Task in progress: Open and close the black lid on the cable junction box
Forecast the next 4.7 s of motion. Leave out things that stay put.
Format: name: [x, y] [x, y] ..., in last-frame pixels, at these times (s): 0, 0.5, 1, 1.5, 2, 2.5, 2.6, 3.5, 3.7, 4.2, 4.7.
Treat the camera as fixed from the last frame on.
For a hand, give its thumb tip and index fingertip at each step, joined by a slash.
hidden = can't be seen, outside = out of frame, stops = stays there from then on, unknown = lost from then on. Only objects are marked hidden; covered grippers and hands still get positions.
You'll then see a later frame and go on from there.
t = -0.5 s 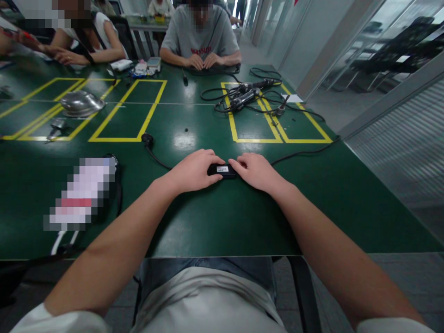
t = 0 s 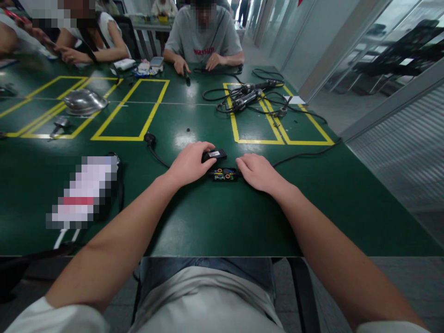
black junction box lid with white label: [214, 154] [211, 156] [211, 156] [212, 154] [222, 169] [209, 155] [210, 155] [210, 155] [210, 155] [213, 152] [222, 169]
left hand: [213, 160]/[215, 152] [203, 162]/[193, 171] [207, 160]/[194, 171] [210, 158]/[212, 152] [220, 175]/[224, 166] [207, 160]/[207, 148] [207, 158]/[205, 140] [205, 157]/[191, 169] [206, 160]/[191, 167] [211, 159]/[213, 150] [219, 176]/[223, 165]
right hand: [236, 159]/[238, 172] [232, 163]/[243, 177] [233, 162]/[245, 176] [237, 159]/[240, 171] [237, 159]/[236, 166] [237, 159]/[239, 171] [236, 159]/[242, 174] [235, 160]/[250, 175] [235, 162]/[249, 175] [233, 160]/[244, 175] [234, 158]/[238, 172]

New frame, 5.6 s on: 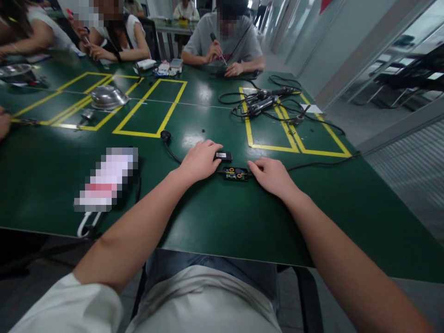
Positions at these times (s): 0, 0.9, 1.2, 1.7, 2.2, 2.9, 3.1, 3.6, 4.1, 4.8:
black junction box lid with white label: [221, 156] [220, 156] [221, 156] [238, 162] [236, 173] [223, 157] [223, 157] [223, 157] [223, 157] [228, 152]
left hand: [219, 160]/[223, 152] [220, 162]/[209, 167] [222, 155]/[219, 153] [234, 170]/[239, 158] [233, 179]/[238, 168] [221, 161]/[224, 154] [222, 154]/[219, 151] [217, 161]/[206, 168] [219, 161]/[207, 168] [224, 157]/[226, 146]
right hand: [248, 164]/[258, 178] [244, 164]/[261, 178] [244, 161]/[256, 176] [250, 156]/[252, 171] [246, 159]/[251, 174] [248, 161]/[255, 174] [249, 160]/[261, 177] [246, 163]/[260, 179] [245, 164]/[260, 180] [250, 162]/[255, 175]

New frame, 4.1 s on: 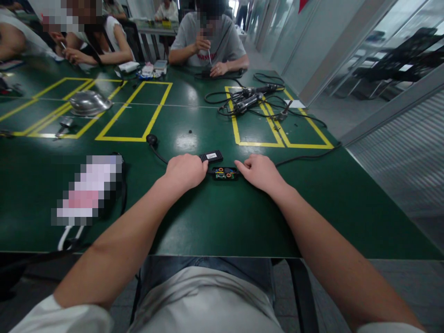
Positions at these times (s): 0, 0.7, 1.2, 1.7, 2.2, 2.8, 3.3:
black junction box lid with white label: [211, 156] [215, 151] [224, 171] [225, 170] [216, 161] stops
left hand: [207, 161]/[197, 169] [212, 156]/[214, 146] [223, 179]/[228, 168] [224, 176]/[232, 154] [215, 163]/[218, 154] [210, 160]/[199, 167] [210, 159]/[200, 166]
right hand: [233, 162]/[249, 176] [238, 159]/[244, 172] [239, 159]/[241, 171] [236, 160]/[243, 171] [238, 159]/[245, 173] stops

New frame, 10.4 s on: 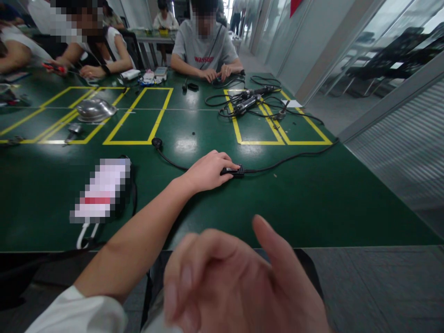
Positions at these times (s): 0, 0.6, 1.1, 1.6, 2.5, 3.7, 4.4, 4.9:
black junction box lid with white label: [230, 170] [231, 171] [231, 170] [232, 170] [216, 157] [219, 156] [222, 167] [223, 167]
left hand: [230, 176]/[239, 171] [231, 175]/[239, 170] [231, 175]/[239, 170] [231, 175]/[239, 171] [213, 162]/[218, 152] [215, 159]/[217, 155] [218, 172]/[225, 159] [219, 172]/[227, 166]

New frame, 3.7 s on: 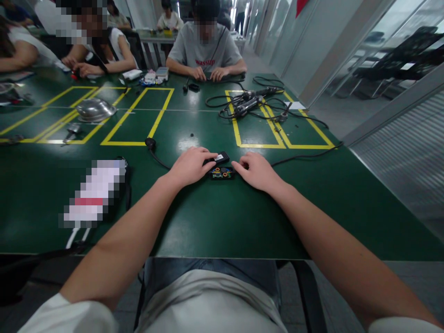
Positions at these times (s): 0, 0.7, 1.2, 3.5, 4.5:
black junction box lid with white label: [217, 159] [220, 170] [221, 170] hidden [223, 173]
left hand: [213, 162]/[216, 158] [215, 176]/[223, 162] [216, 175]/[225, 169] [234, 175]/[236, 170] [229, 178]/[231, 169]
right hand: [230, 164]/[241, 173] [233, 159]/[235, 165] [232, 162]/[229, 163] [222, 168]/[219, 154] [232, 167]/[228, 173]

